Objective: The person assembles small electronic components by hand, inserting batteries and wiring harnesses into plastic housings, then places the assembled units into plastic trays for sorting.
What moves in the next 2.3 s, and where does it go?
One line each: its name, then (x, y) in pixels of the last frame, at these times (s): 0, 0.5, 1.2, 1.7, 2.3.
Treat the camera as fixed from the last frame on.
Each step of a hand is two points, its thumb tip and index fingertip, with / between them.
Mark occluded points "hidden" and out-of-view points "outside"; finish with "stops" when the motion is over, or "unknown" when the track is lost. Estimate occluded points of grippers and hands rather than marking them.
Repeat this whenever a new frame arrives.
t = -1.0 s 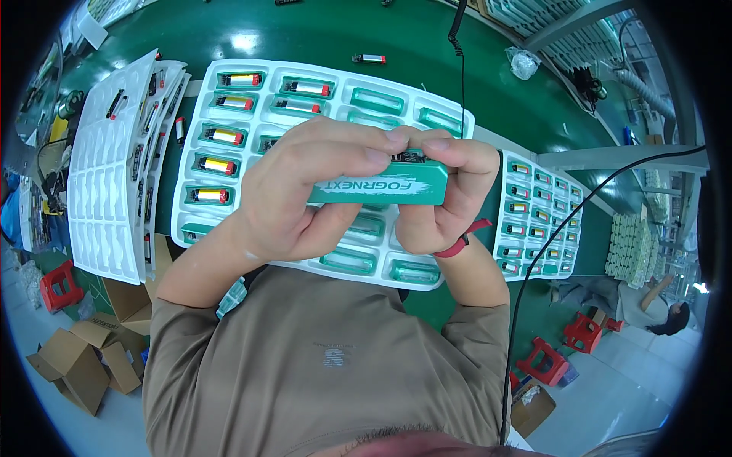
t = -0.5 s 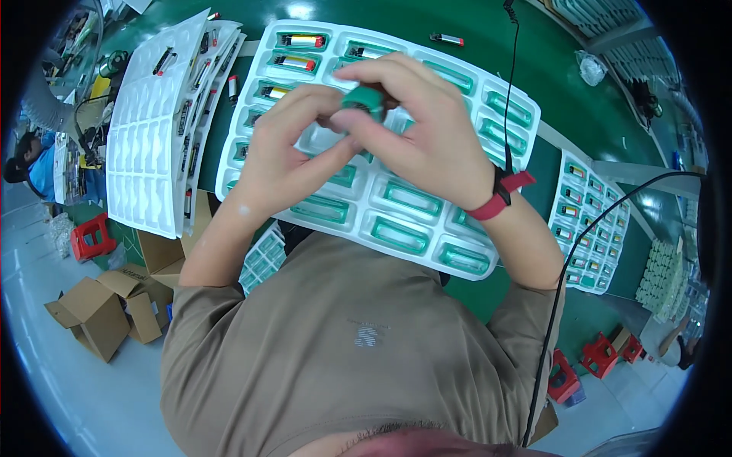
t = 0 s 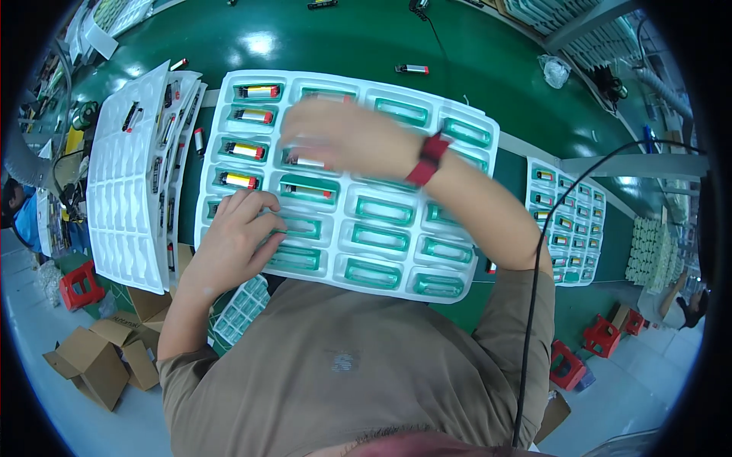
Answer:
green plastic housing: (294, 226) (319, 146) (347, 137) (364, 148) (350, 159)
silver battery with red cap: (412, 69) (425, 65) (350, 138) hidden hidden
left hand: (273, 238)/(280, 227) (289, 121)/(334, 122) (322, 114)/(360, 108) (321, 153)/(354, 119) (300, 167)/(329, 138)
right hand: (311, 139)/(302, 128) (436, 71)/(431, 63) (395, 147)/(374, 134) (388, 166)/(376, 127) (367, 177)/(352, 143)

